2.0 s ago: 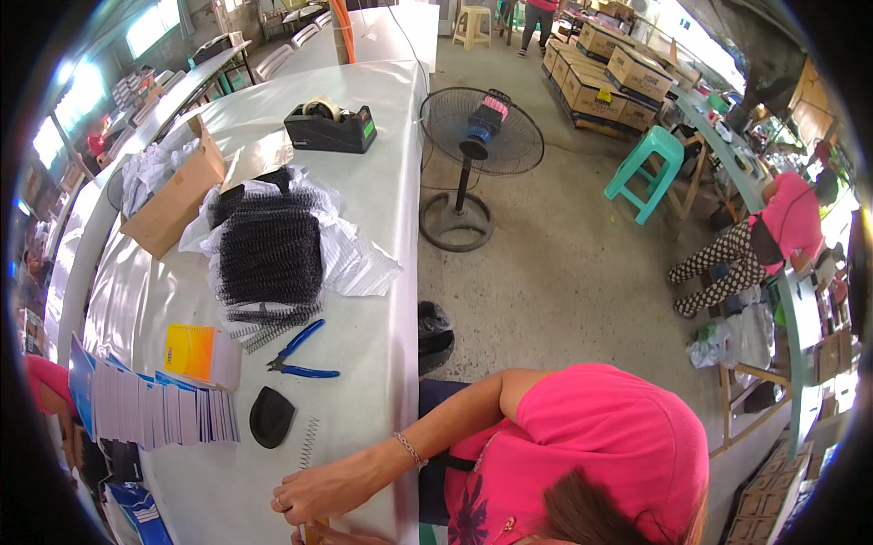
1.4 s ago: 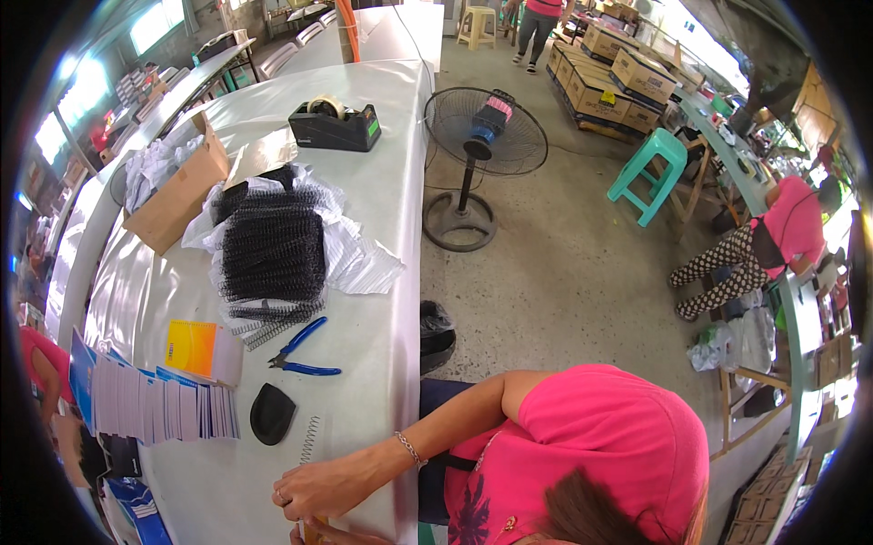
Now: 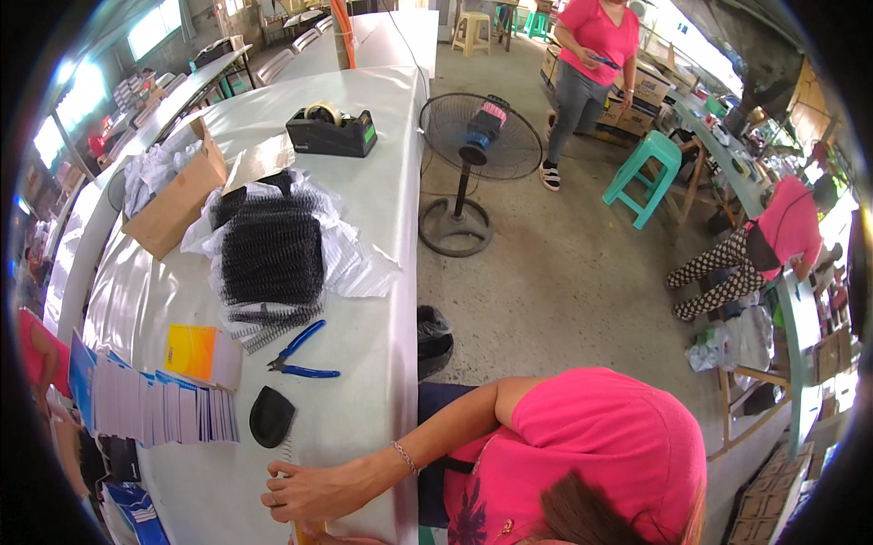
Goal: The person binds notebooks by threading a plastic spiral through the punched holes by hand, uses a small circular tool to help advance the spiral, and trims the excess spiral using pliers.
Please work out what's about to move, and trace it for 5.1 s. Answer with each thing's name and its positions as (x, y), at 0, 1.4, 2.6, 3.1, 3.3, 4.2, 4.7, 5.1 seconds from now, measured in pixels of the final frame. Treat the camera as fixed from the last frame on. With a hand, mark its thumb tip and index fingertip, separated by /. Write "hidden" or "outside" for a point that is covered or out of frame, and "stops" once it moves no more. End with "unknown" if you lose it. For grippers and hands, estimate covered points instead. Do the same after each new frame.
yellow-orange notebook: (301, 529) (318, 511) (320, 503) (312, 494) (306, 496) (309, 477) (300, 496) (292, 495)
black spiral coil: (289, 470) (325, 479) (319, 490) (298, 482) (291, 487) (293, 471) (284, 487) (278, 492)
black rounded tool: (271, 417) (271, 440) (283, 510) (258, 437) stops
blue-handled pliers: (296, 357) (296, 357) (296, 357) (296, 357) (288, 359) (319, 507) (305, 512) (321, 543)
left hand: (305, 524)/(292, 527) (314, 523)/(298, 527) (311, 518)/(294, 519) (311, 512)/(296, 517) (306, 524)/(292, 524) (313, 513)/(301, 511) (298, 518)/(287, 516) (301, 525)/(282, 521)
right hand: (302, 521)/(294, 513) (308, 445)/(280, 428) (306, 503)/(294, 485) (277, 436)/(247, 410) (299, 382)/(279, 344) (341, 503)/(306, 486) (334, 502)/(292, 488) (350, 523)/(301, 519)

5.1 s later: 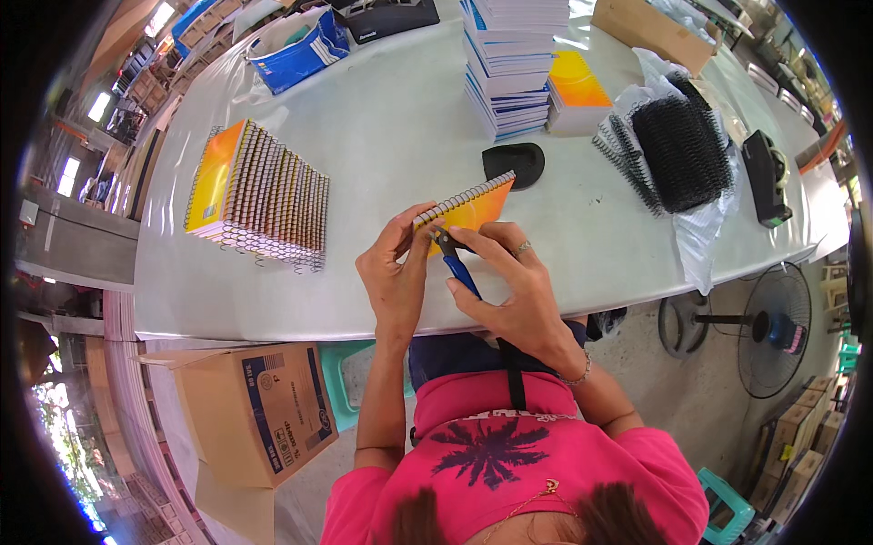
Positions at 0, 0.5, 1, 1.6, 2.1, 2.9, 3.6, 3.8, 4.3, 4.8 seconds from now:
yellow-orange notebook: (467, 213) (462, 213) (464, 211) (461, 207) (459, 209) (181, 106) (244, 90) (206, 120) (197, 146) (201, 154)
black spiral coil: (465, 196) (458, 198) (457, 195) (453, 192) (453, 191) (189, 94) (252, 136) (227, 148) stops
blue-handled pliers: (457, 263) (450, 263) (448, 262) (447, 259) (477, 279) (588, 198) stops
left hand: (428, 226)/(426, 204) (424, 233)/(420, 213) (426, 241)/(421, 219) (422, 238)/(416, 218) (434, 234)/(429, 217) (137, 123)/(150, 120) (245, 113)/(254, 135) (245, 122)/(255, 130) (245, 127)/(265, 131) (258, 121)/(268, 130)
right hand: (459, 285)/(457, 230) (453, 288)/(453, 229) (451, 283)/(449, 233) (454, 282)/(450, 233) (486, 258)/(465, 250) (565, 218)/(580, 186) (567, 220)/(580, 187) (565, 223)/(580, 187) (572, 219)/(584, 185) (573, 219)/(584, 184)

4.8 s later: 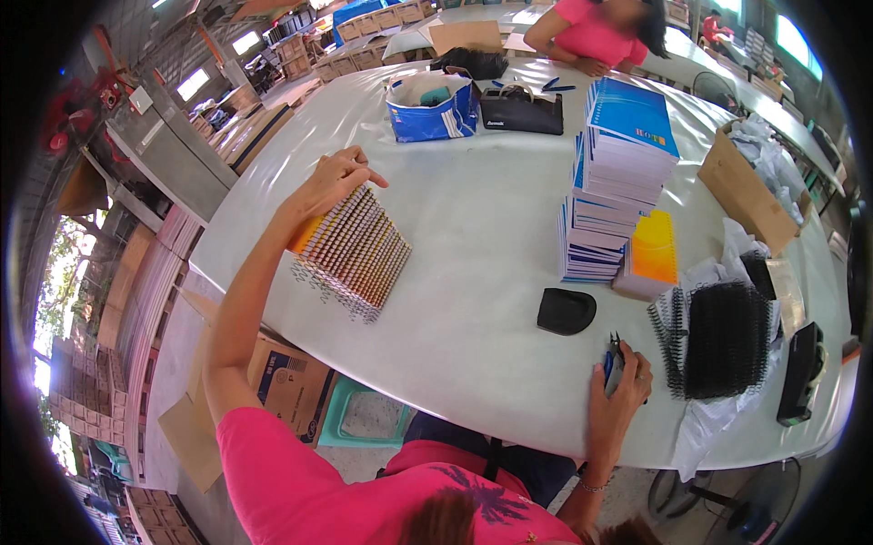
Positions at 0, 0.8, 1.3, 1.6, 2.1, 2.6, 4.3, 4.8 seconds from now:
yellow-orange notebook: (308, 229) (328, 203) stops
black rounded tool: (565, 311) (565, 311) (565, 311) (565, 311) (565, 311) (565, 311) (589, 304) (589, 301)
left hand: (371, 175)/(377, 183) (365, 220)/(329, 149) (357, 211)/(327, 141) (355, 213)/(328, 143) (361, 204)/(325, 133) (486, 327)/(501, 285) (564, 331)/(557, 319) (564, 332)/(556, 321)

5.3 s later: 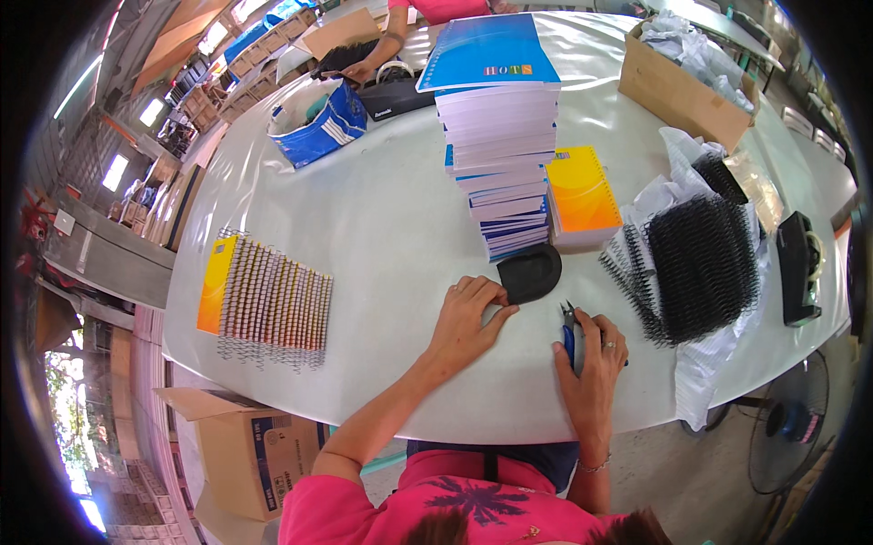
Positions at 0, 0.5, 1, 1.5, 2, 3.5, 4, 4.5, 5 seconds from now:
right hand: (560, 351)/(581, 312) (560, 351)/(579, 313) (558, 348)/(579, 312) (557, 348)/(579, 312) (558, 347)/(580, 312) (555, 348)/(577, 313) (555, 349)/(578, 313) (583, 296)/(595, 264) (594, 168)/(606, 163)

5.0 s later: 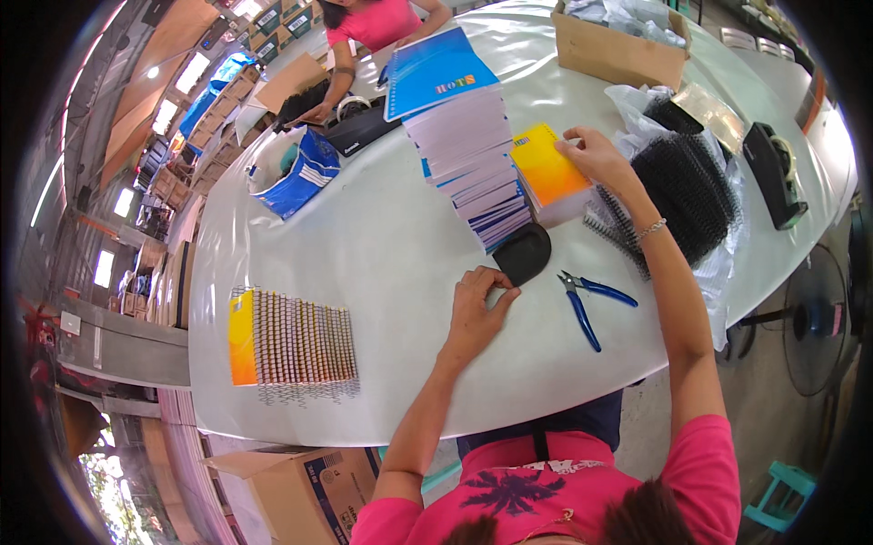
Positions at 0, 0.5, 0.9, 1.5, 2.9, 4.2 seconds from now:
yellow-orange notebook: (548, 163) (559, 160) (600, 200) (508, 346) (474, 353) (462, 350)
left hand: (515, 294)/(505, 288) (517, 294)/(507, 287) (504, 296)/(488, 281) (490, 357)/(506, 322) (518, 345)/(479, 346) (514, 343)/(491, 336)
right hand: (555, 144)/(566, 136) (566, 163)/(577, 148) (613, 211)/(617, 183) (520, 351)/(513, 331) (722, 189)/(723, 185) (525, 316)/(518, 300)

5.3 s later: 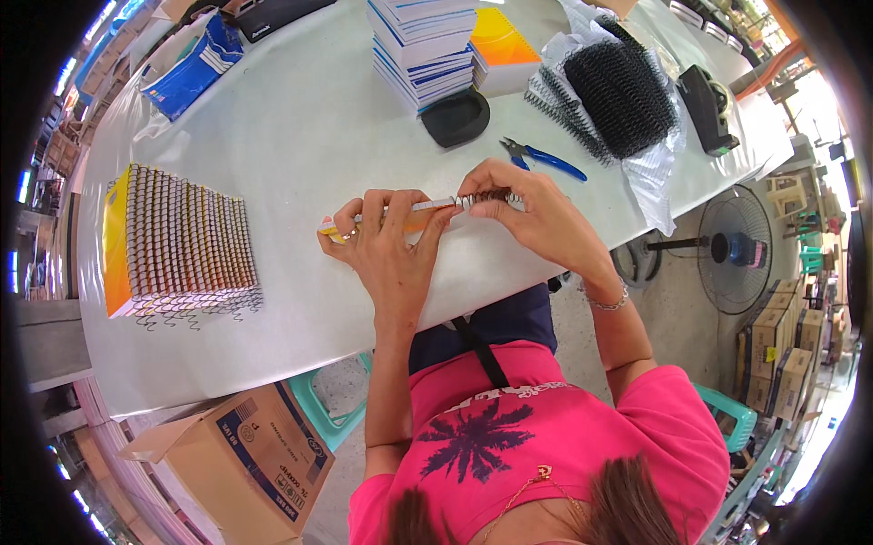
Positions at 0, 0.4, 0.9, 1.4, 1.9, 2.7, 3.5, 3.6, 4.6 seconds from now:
black rounded tool: (456, 119) (456, 119) (456, 119) (456, 119) (456, 119) (434, 168) (444, 211) (444, 201) (430, 217)
yellow-orange notebook: (391, 218) (390, 217) (389, 214) (382, 212) (378, 220) (378, 233) (381, 239) (385, 236) (385, 244)
black spiral coil: (499, 196) (503, 188) (502, 176) (489, 176) (466, 205) (476, 234) (480, 252) (482, 247) (475, 252)
left hand: (450, 211)/(423, 206) (436, 209)/(420, 200) (398, 209)/(382, 193) (394, 207)/(362, 195) (413, 213)/(364, 207) (399, 234)/(343, 215) (401, 243)/(342, 213) stops
right hand: (477, 200)/(468, 194) (461, 201)/(460, 187) (458, 193)/(450, 180) (450, 186)/(440, 178) (430, 214)/(431, 201) (461, 183)/(449, 167) (465, 234)/(455, 216) (475, 234)/(460, 217) (455, 235)/(452, 218)

